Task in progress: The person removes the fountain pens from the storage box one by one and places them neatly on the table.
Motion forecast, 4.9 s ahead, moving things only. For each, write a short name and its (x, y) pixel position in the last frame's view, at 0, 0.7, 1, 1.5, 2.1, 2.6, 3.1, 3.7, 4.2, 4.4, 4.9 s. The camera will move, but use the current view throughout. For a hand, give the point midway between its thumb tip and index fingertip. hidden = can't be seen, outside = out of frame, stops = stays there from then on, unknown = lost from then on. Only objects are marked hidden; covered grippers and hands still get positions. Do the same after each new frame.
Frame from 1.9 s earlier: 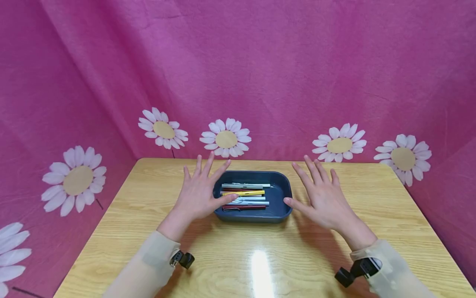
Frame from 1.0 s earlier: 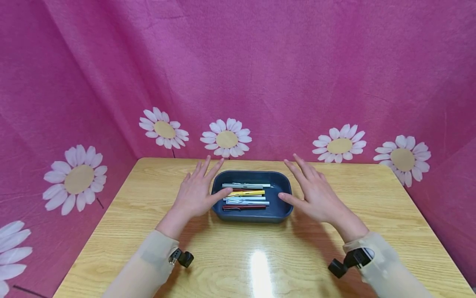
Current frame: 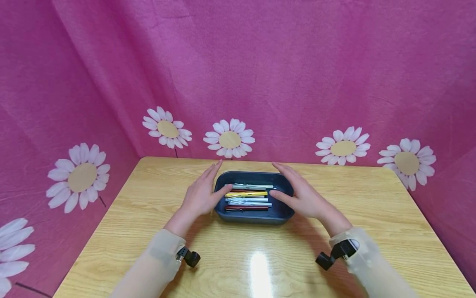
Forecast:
right hand: (273, 176) (264, 178) (261, 179) (254, 180) (249, 183) (247, 185) (248, 187) (249, 187) (250, 188) (250, 186) (250, 184)

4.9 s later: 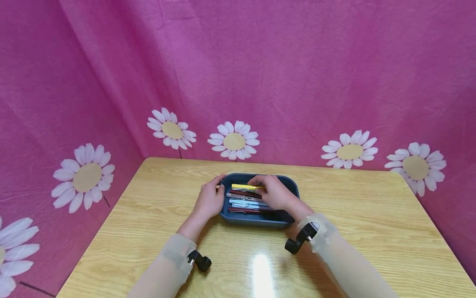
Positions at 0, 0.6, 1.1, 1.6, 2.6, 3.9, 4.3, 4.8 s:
yellow fountain pen: (254, 187) (259, 186) (274, 185) (297, 183) (336, 189) (339, 194) stops
right hand: (254, 186) (260, 185) (274, 184) (294, 182) (327, 187) (329, 191) (328, 191) (327, 185)

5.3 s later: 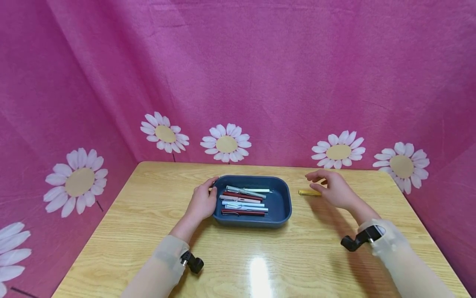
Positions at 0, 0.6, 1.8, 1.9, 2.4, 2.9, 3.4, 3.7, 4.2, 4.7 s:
gray fountain pen: (246, 192) (246, 192) (246, 192) (246, 192) (246, 192) (245, 192) (245, 192) (246, 191) (249, 186) (254, 183)
right hand: (308, 180) (291, 178) (258, 187) (257, 188) (252, 189) (250, 191) (249, 191) (251, 190) (253, 185) (260, 182)

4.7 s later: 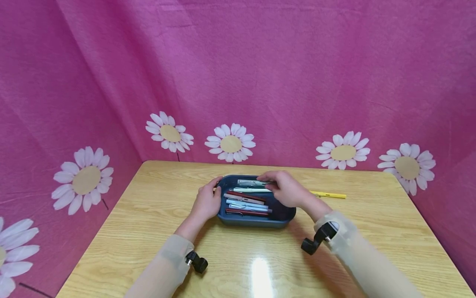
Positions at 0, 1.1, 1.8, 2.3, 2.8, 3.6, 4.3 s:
gray fountain pen: (259, 183) (287, 183) (303, 186) (317, 189) (325, 191) (330, 196) (329, 199)
right hand: (264, 182) (291, 183) (306, 187) (319, 190) (326, 191) (332, 195) (328, 197)

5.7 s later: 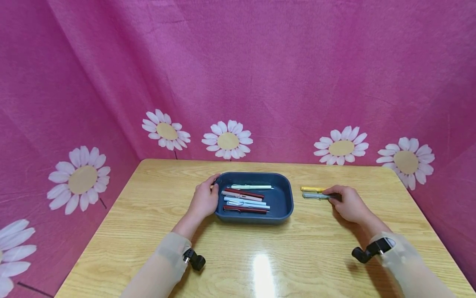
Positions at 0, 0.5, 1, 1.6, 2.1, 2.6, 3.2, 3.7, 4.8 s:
right hand: (325, 194) (325, 195) (326, 192) (321, 183) (311, 182) (298, 183) (283, 183) (267, 185) (252, 186)

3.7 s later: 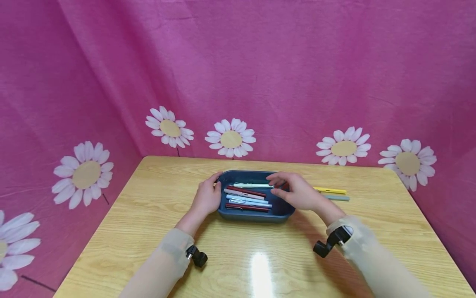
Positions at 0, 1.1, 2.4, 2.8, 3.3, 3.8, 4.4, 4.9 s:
red fountain pen: (247, 191) (247, 191) (246, 191) (247, 189) (251, 183) (259, 181) (278, 179) (294, 179)
right hand: (270, 183) (254, 184) (249, 189) (250, 188) (254, 182) (264, 180) (282, 179) (296, 180)

